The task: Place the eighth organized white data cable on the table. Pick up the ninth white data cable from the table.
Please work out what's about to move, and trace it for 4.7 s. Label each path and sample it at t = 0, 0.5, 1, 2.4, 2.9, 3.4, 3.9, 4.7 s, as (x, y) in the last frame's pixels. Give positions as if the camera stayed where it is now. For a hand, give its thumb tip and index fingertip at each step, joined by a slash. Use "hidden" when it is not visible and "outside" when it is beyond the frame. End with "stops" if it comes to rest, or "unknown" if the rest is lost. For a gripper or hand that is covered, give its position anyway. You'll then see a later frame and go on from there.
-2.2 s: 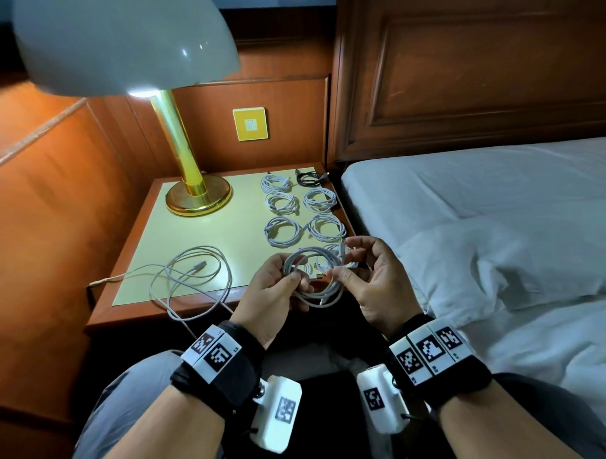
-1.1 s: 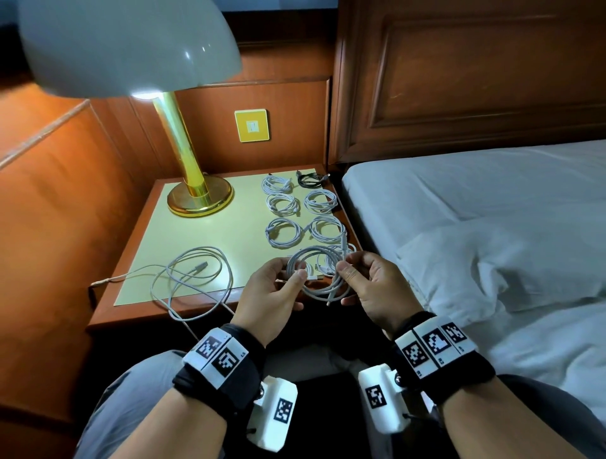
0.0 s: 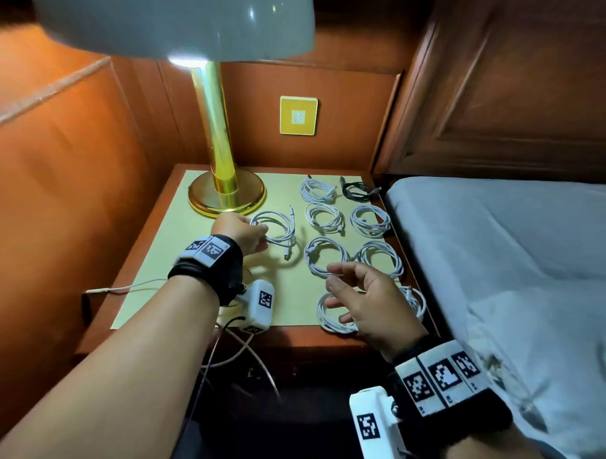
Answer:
white data cable: (275, 229) (269, 239) stops
white data cable: (232, 350) (232, 350) (232, 350) (185, 304) (186, 328) (205, 341) (225, 346) (216, 320)
left hand: (266, 229)/(261, 235) (250, 226)/(239, 230) (179, 254)/(179, 255) (156, 259)/(155, 252) (161, 247)/(152, 238) (195, 331)/(197, 312) (203, 309)/(204, 304) (195, 297)/(193, 294)
right hand: (327, 276)/(326, 268) (304, 275)/(303, 269) (226, 363)/(244, 340) (268, 266)/(259, 262) (220, 317)/(231, 301) (233, 291)/(238, 277) (235, 400)/(262, 373) (233, 303)/(236, 282)

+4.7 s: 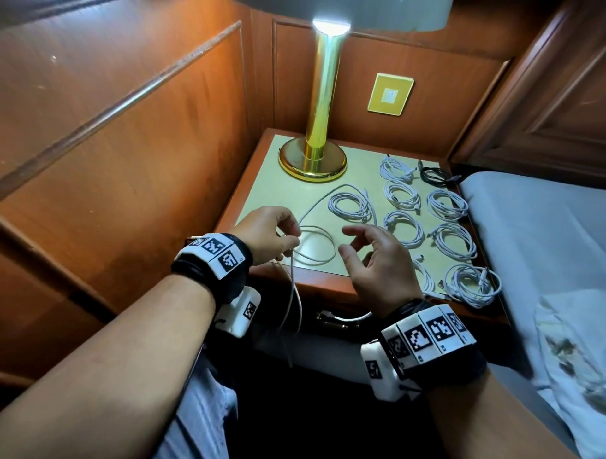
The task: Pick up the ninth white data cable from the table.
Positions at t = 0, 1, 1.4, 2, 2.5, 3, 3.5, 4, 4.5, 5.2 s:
white data cable: (336, 251) (377, 260) (386, 260) (429, 259) (419, 260) (394, 276) (391, 285) (411, 274) (406, 280) (423, 346)
off-white data cable: (308, 246) (297, 253) (301, 291) (326, 109) (292, 232) (285, 240) (282, 254) (280, 93) (295, 205) (268, 205)
left hand: (299, 237)/(298, 234) (284, 283)/(284, 244) (282, 279)/(285, 278) (302, 54)/(308, 49) (281, 221)/(284, 215) (270, 236)/(272, 216) (265, 260)/(267, 261) (258, 74)/(274, 64) (282, 201)/(292, 191) (409, 322)/(408, 323)
right hand: (339, 245)/(342, 229) (386, 223)/(377, 240) (398, 229)/(387, 248) (451, 231)/(433, 238) (432, 229)/(417, 239) (403, 241)/(388, 250) (399, 251)/(381, 258) (416, 239)/(404, 244) (416, 246)/(394, 249) (448, 309)/(437, 340)

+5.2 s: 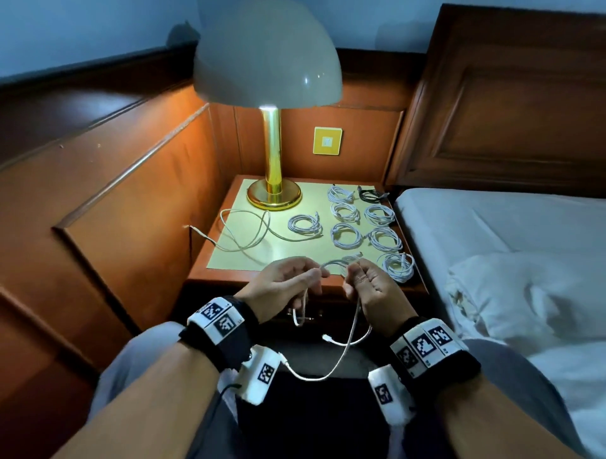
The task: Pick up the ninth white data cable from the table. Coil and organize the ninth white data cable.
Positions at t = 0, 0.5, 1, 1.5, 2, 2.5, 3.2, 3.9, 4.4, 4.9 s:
white data cable: (336, 289) (349, 263) (390, 273) (377, 293) (365, 292) (368, 291) (374, 286) (364, 287) (370, 295) (390, 275)
left hand: (321, 271)/(327, 278) (285, 237)/(295, 247) (334, 277)/(349, 277) (374, 273)/(374, 266) (352, 262)/(354, 264) (361, 260)/(361, 266) (362, 264)/(364, 275) (354, 258)/(358, 261) (363, 262)/(364, 266) (354, 267)/(356, 269)
right hand: (351, 266)/(349, 288) (413, 292)/(425, 318) (437, 250)/(421, 240) (382, 272)/(381, 282) (385, 301)/(371, 275) (375, 287)/(382, 285) (382, 265)/(373, 273) (383, 275)/(371, 275) (379, 279)/(367, 281) (423, 255)/(421, 260)

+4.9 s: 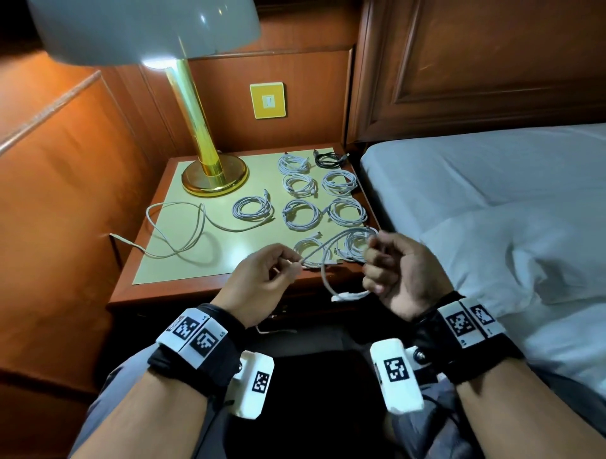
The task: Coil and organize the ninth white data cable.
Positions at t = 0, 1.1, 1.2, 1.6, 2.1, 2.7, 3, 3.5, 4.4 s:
white data cable: (341, 265) (335, 303) (334, 302) (330, 300) (325, 296) (318, 290) (319, 293) (323, 290) (323, 285)
left hand: (296, 261)/(299, 263) (312, 267)/(310, 266) (312, 267)/(309, 270) (312, 266)/(305, 274) (313, 265)/(309, 272) (305, 256)/(302, 262) (303, 255)/(300, 260) (289, 259)/(297, 253) (323, 285)/(307, 256)
right hand: (378, 233)/(376, 241) (335, 253)/(336, 274) (335, 251)/(337, 272) (331, 268)/(329, 273) (330, 262)/(322, 269) (326, 262)/(322, 266) (324, 261)/(317, 269) (337, 256)/(325, 260) (334, 257)/(327, 255)

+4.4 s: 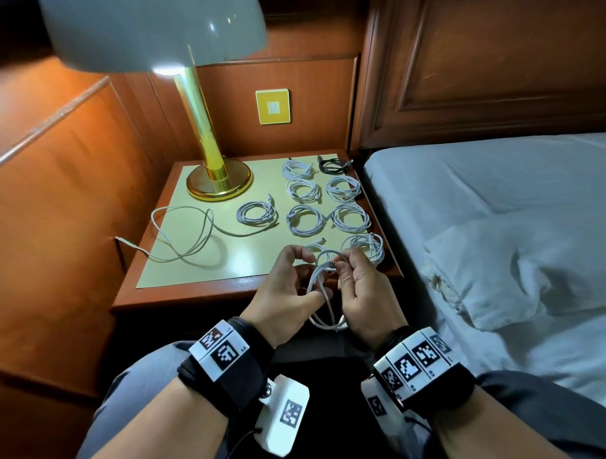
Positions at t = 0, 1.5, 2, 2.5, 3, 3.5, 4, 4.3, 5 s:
white data cable: (328, 292) (340, 260) (338, 266) (334, 271) (332, 274) (341, 268) (338, 259) (331, 257) (328, 256)
left hand: (328, 292)/(313, 263) (323, 266)/(322, 266) (305, 275)/(306, 262) (301, 260)/(303, 259) (326, 272)/(321, 260) (326, 294)/(333, 263) (324, 282)/(326, 263) (316, 268)/(319, 255) (313, 265)/(321, 259)
right hand: (339, 263)/(332, 262) (369, 241)/(357, 239) (365, 247)/(354, 243) (359, 250)/(347, 251) (356, 255)/(349, 251) (367, 247)/(361, 245) (369, 244)/(361, 245) (358, 247)/(353, 249) (356, 248)/(350, 238)

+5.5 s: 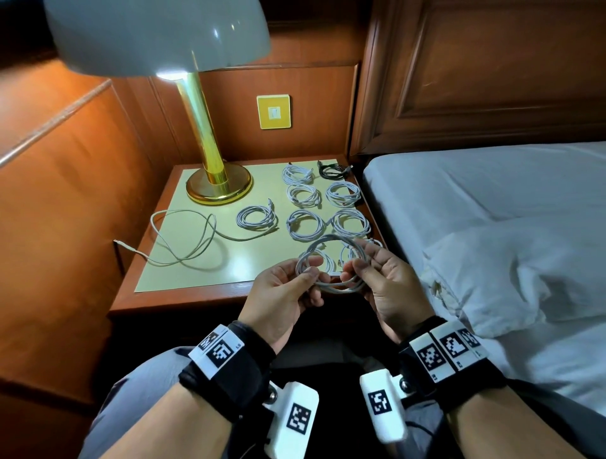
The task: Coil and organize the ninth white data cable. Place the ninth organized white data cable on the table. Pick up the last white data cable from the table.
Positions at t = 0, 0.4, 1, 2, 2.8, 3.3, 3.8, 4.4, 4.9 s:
white data cable: (332, 264) (337, 268) (340, 266) (260, 265) (237, 251) (225, 252) stops
off-white data cable: (185, 236) (185, 236) (185, 236) (185, 236) (185, 236) (188, 237) (162, 237) (44, 204) (58, 221)
left hand: (313, 270)/(321, 263) (313, 259)/(323, 266) (319, 267)/(319, 271) (254, 258)/(249, 260) (224, 252)/(222, 244) (196, 272)/(188, 255) (163, 263)/(157, 267) (12, 220)/(13, 217) (49, 244)/(53, 241)
right hand: (354, 260)/(348, 244) (358, 274)/(348, 276) (357, 258)/(351, 259) (290, 269)/(291, 260) (268, 254)/(286, 251) (247, 248)/(258, 238) (227, 250)/(237, 242) (191, 260)/(200, 239) (140, 276)/(139, 269)

